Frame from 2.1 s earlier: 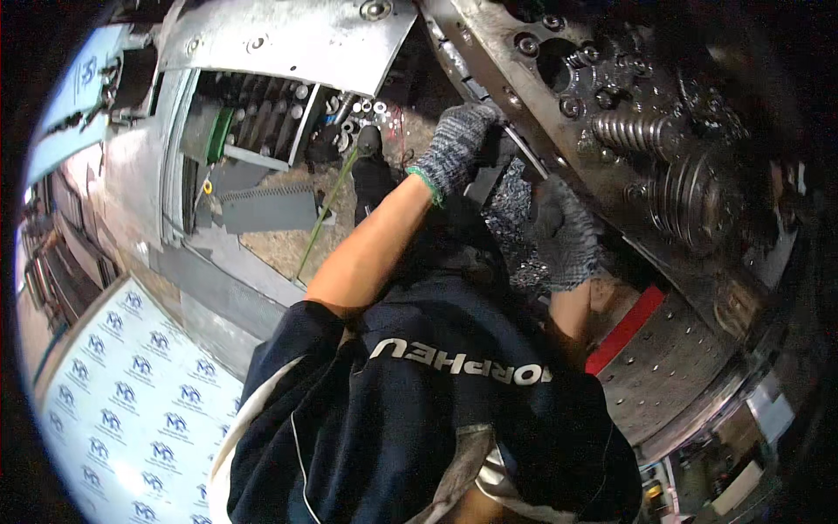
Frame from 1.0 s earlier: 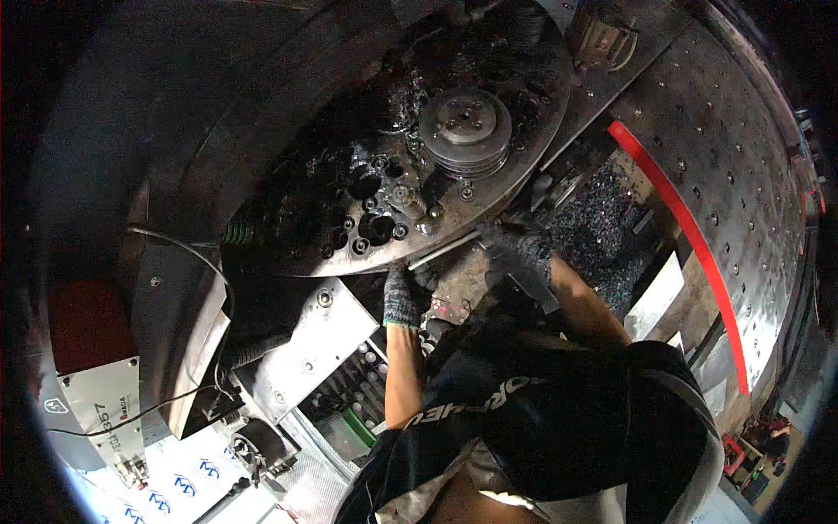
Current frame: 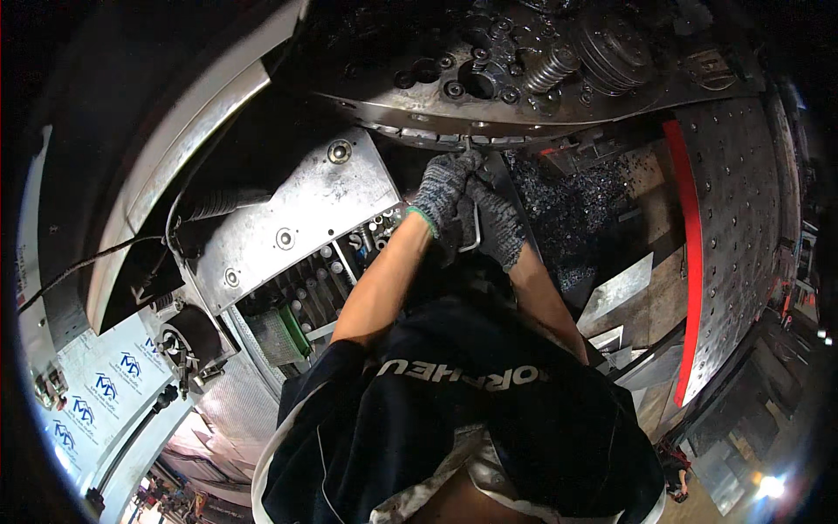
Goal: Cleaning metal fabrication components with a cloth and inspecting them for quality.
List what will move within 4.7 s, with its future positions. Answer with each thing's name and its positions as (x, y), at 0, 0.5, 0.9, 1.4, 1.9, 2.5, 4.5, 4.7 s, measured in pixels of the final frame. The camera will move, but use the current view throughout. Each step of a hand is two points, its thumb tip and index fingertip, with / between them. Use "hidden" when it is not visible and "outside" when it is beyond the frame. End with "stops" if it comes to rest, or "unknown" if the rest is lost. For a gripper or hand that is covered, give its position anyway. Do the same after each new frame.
L-shaped steel hex key: (475, 210) (477, 187) (480, 187) (494, 170) (496, 182) hidden (497, 170) (483, 172)
left hand: (476, 155)/(481, 161) (474, 146)/(487, 152) (471, 144)/(487, 148) (484, 149)/(503, 152) (479, 147)/(494, 149) (461, 148)/(491, 149) (483, 146)/(504, 143) (485, 143)/(498, 140)
right hand: (466, 189)/(459, 179) (486, 239)/(477, 208) (493, 238)/(486, 208) (498, 178)/(518, 148) (489, 195)/(502, 154) (469, 175)/(483, 148) (489, 187)/(484, 159) (494, 179)/(477, 151)

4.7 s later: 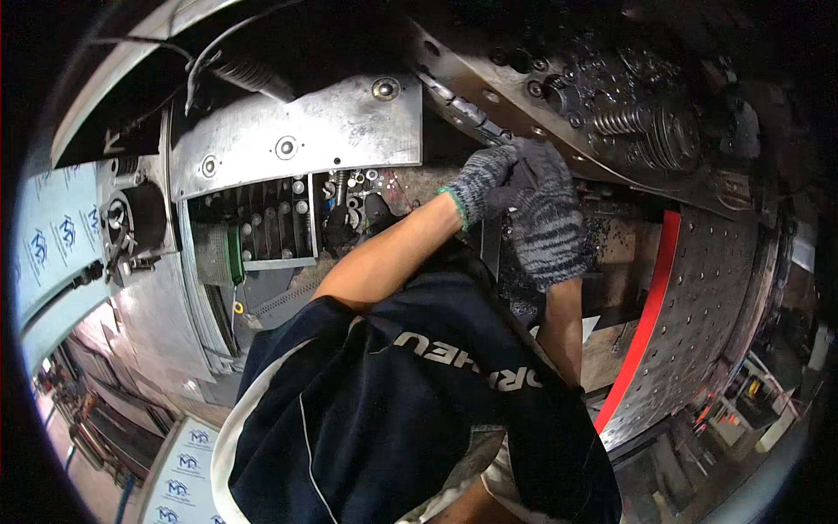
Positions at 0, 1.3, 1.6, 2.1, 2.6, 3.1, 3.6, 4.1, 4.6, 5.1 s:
L-shaped steel hex key: (511, 173) (545, 177) (535, 175) (517, 173) (510, 182) (512, 186) (528, 181) (540, 180) (542, 192) (549, 180)
left hand: (522, 150)/(533, 153) (528, 138)/(536, 142) (524, 138)/(536, 144) (519, 143)/(535, 152) (512, 155)/(525, 166) (508, 161)/(521, 167) (519, 152)/(531, 161) (525, 144)/(538, 152) (524, 146)/(536, 150) (542, 140)/(543, 137)
right hand: (522, 184)/(519, 152) (513, 191)/(526, 162) (533, 201)/(545, 171) (532, 198)/(539, 173) (503, 230)/(508, 211) (519, 225)/(524, 207) (532, 231)/(545, 204) (555, 228)/(565, 203) (538, 208)/(548, 172) (568, 214)/(557, 169)

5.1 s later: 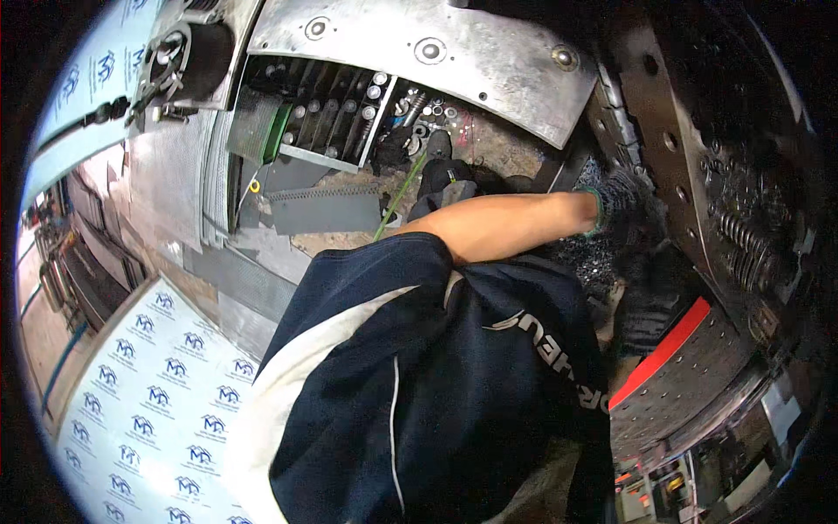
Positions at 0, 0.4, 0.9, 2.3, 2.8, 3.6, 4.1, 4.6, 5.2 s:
L-shaped steel hex key: (650, 228) (657, 223) (662, 233) (662, 237) hidden hidden hidden hidden (615, 203)
rectangular steel die holder with two holes: hidden hidden hidden hidden hidden hidden hidden (615, 162) (602, 174)
left hand: (653, 185)/(655, 183) (658, 190)/(665, 202) (648, 211)/(654, 211) (654, 236)/(658, 226) (639, 210)/(644, 194) (631, 178)/(629, 170) (626, 180)/(623, 179) (613, 168)/(609, 164) (576, 197)/(575, 188)
right hand: (663, 275)/(675, 233) (647, 232)/(655, 206) unknown

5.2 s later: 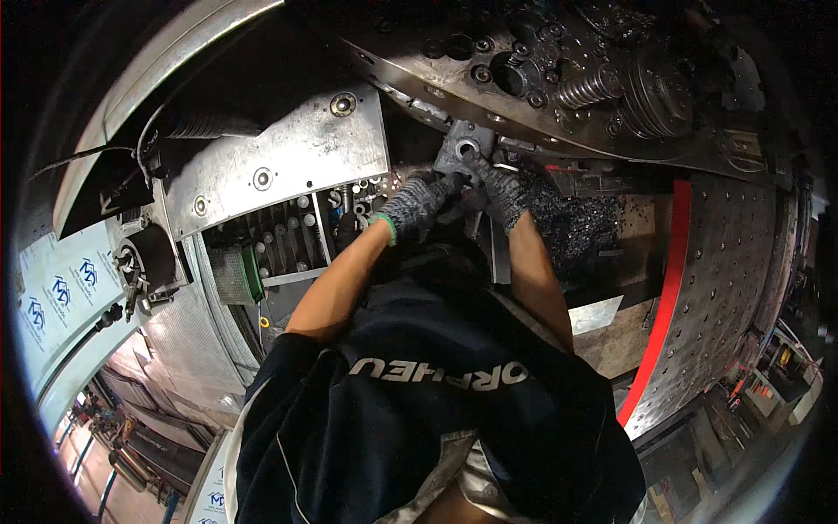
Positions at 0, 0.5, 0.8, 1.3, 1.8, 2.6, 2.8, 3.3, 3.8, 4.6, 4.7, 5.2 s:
L-shaped steel hex key: (503, 166) (508, 199) (468, 199) (391, 215) hidden hidden hidden hidden hidden (318, 127) (283, 138) (251, 181)
rectangular steel die holder with two holes: (463, 155) (472, 167) (417, 169) (326, 163) (322, 158) (319, 156) (324, 150) (322, 149) (326, 150) (323, 151) (315, 156) (310, 157)
left hand: (457, 191)/(457, 183) (472, 165)/(465, 152) (411, 175)/(408, 164) (296, 170)/(294, 158) (293, 181)/(293, 167) (343, 207)/(338, 185) (327, 216)/(317, 202) (337, 195)/(341, 190) (340, 187)/(350, 185) (333, 205)/(337, 191) (326, 210)/(327, 193) (243, 204)/(249, 189)
right hand: (472, 152)/(475, 150) (472, 190)/(480, 168) (428, 195)/(413, 168) (354, 154)/(355, 143) (383, 139)/(377, 141) (366, 172)/(352, 141) (374, 181)/(358, 157) (360, 190)/(333, 172) (375, 171)/(345, 142) (294, 120)/(299, 105) (282, 143)/(290, 127) (269, 216)/(244, 180)

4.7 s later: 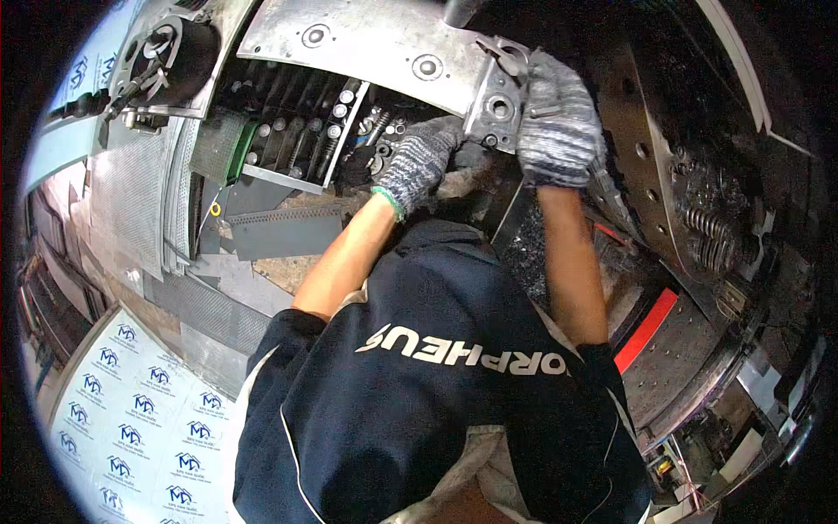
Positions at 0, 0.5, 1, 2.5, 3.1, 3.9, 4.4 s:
L-shaped steel hex key: (504, 59) (414, 58) (393, 72) hidden hidden (381, 34) (381, 34)
dark gray cleaning cloth: hidden hidden hidden (375, 185) (378, 271) (530, 207) (509, 133)
left hand: (453, 143)/(463, 129) (397, 71)/(411, 63) (403, 22)/(399, 12) (377, 234)/(387, 231) (397, 286)/(379, 260) (486, 165)/(482, 144) (457, 107)/(460, 115)
right hand: (533, 72)/(534, 64) (422, 107)/(431, 53) (482, 226)/(482, 205) (401, 175)/(402, 161) (414, 295)/(415, 283) (551, 145)/(555, 122) (495, 65)/(488, 47)

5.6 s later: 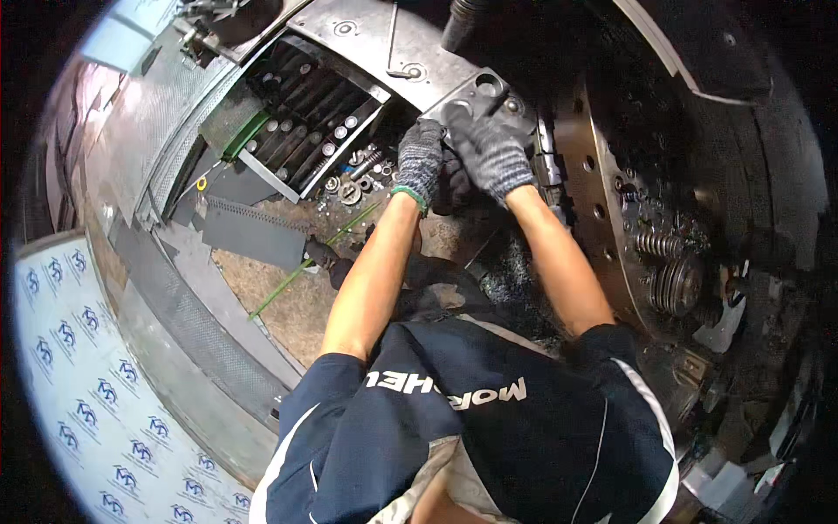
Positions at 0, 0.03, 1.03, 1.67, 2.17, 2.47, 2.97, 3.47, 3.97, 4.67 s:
rectangular steel die holder with two holes: (462, 105) (461, 105) (461, 98) (475, 113) (449, 106) (440, 107) (444, 106) (450, 106) (428, 100) (434, 95)
dark gray cleaning cloth: (456, 168) (455, 169) (478, 158) (469, 185) (533, 140) (473, 152) (462, 151) (478, 147) (452, 143) (450, 143)
left hand: (436, 133)/(442, 133) (435, 134)/(439, 133) (439, 120)/(427, 102) (450, 148)/(463, 106) (431, 137)/(432, 125) (437, 115)/(434, 124) (422, 145)/(427, 119) (437, 113)/(440, 123) (424, 97)/(423, 110) (427, 102)/(409, 107)
right hand: (463, 140)/(459, 120) (465, 136)/(461, 118) (518, 121)/(514, 121) (495, 136)/(498, 137) (578, 104)/(605, 109) (501, 106)/(529, 93) (451, 116)/(447, 100) (488, 66)/(511, 69) (463, 100)/(477, 71) (452, 101)/(454, 80)

